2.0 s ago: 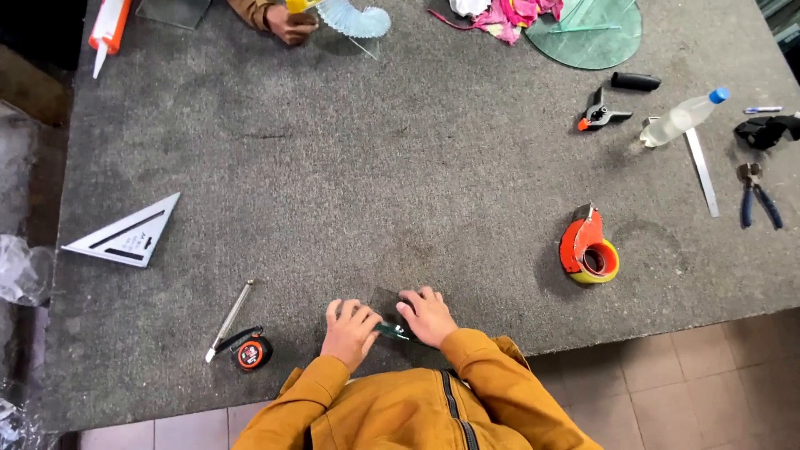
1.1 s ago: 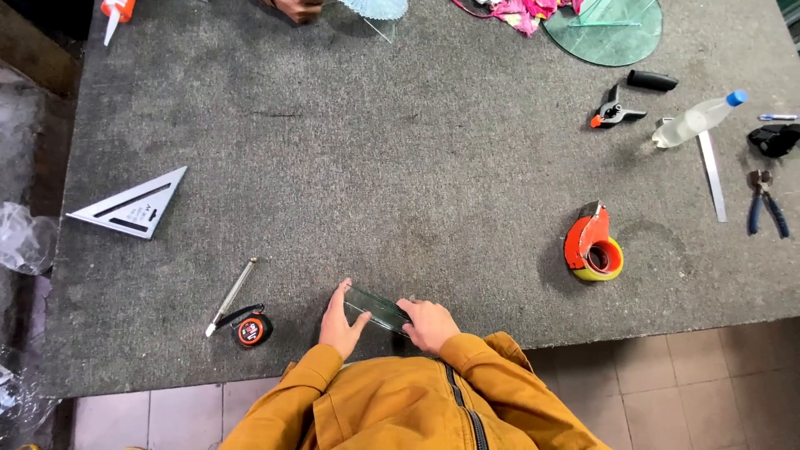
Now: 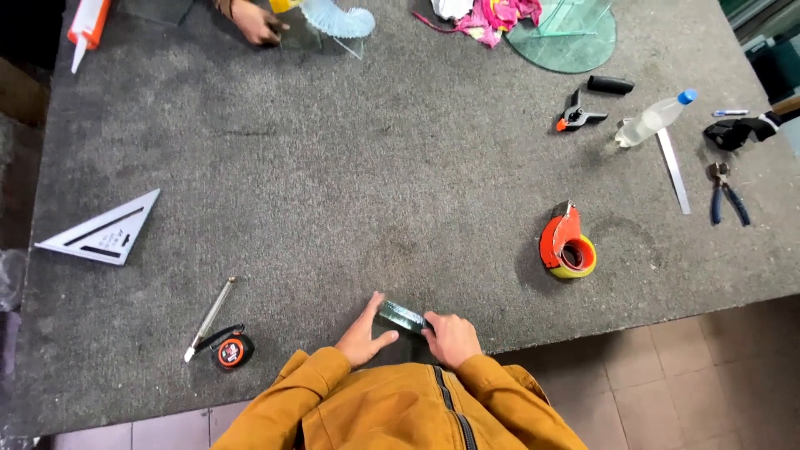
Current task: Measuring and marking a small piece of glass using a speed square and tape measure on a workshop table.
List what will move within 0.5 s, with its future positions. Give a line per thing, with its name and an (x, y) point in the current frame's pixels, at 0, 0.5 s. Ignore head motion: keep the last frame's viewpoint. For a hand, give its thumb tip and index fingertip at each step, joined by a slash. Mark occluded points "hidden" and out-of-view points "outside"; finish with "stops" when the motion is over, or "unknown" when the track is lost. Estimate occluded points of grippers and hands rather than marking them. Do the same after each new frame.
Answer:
small rectangular glass pieces: (402, 316) (424, 278)
left hand: (400, 332)/(381, 294) (438, 280)/(415, 247)
right hand: (426, 333)/(431, 328) (442, 323)/(437, 289)

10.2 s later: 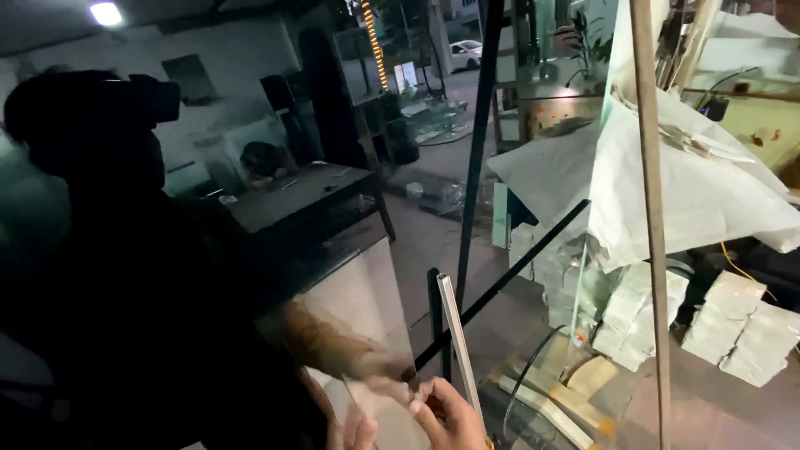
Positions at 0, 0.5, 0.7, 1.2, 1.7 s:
long clear glass strip: (369, 394) (379, 362) (389, 361) (386, 372) (383, 367)
left hand: (365, 393)/(369, 412) (347, 372)/(346, 363) (333, 361)/(324, 357) (350, 380)/(316, 348) (383, 437)/(352, 403)
right hand: (413, 395)/(422, 407) (428, 373)/(435, 389) (435, 374)/(441, 390) (444, 377)/(441, 387) (439, 385)/(436, 399)

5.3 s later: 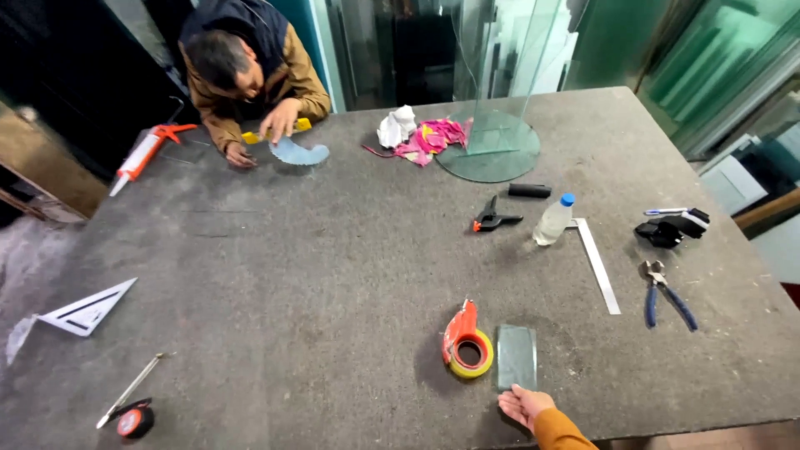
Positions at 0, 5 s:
small rectangular glass pieces: (516, 357) (487, 247)

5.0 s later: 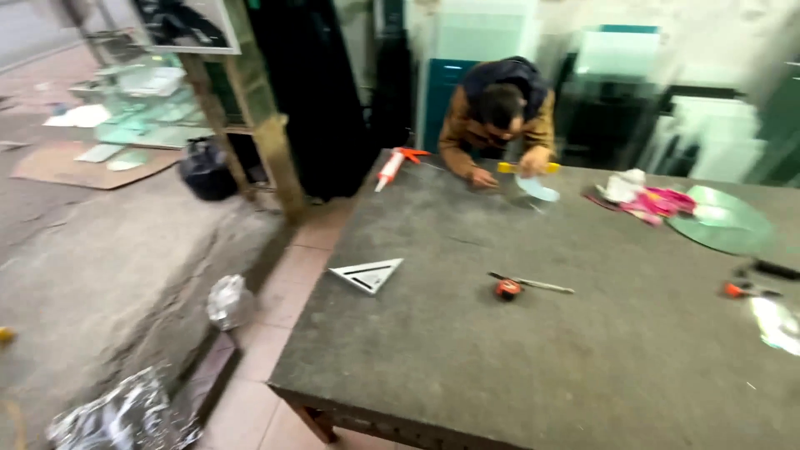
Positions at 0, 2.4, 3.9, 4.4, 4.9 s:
silver speed square: (369, 274) (369, 274) (369, 273) (357, 307) (367, 350)

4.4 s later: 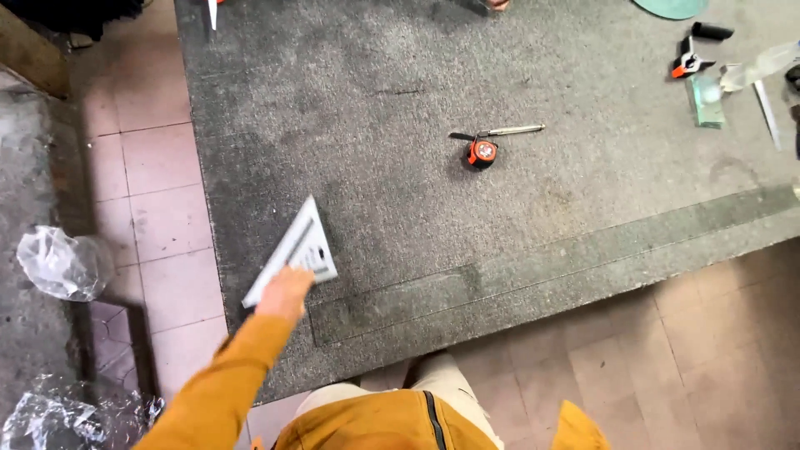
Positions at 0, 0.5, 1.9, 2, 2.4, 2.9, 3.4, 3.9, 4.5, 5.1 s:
silver speed square: (298, 254) (343, 304) (341, 315) (341, 315) (341, 315) (341, 315) (344, 310) (343, 309) (349, 310) (352, 311)
orange and black tape measure: (481, 153) (481, 153) (416, 340) (413, 342) (439, 332) (422, 328) (440, 282) stops
left hand: (294, 302)/(308, 287) (335, 345)/(352, 340) (410, 338)/(408, 338) (406, 340)/(404, 336) (357, 353)/(351, 358) (362, 352)/(359, 352) (360, 344)/(353, 328) (357, 341)/(359, 336) (362, 342)/(365, 336) (364, 346)/(368, 340)

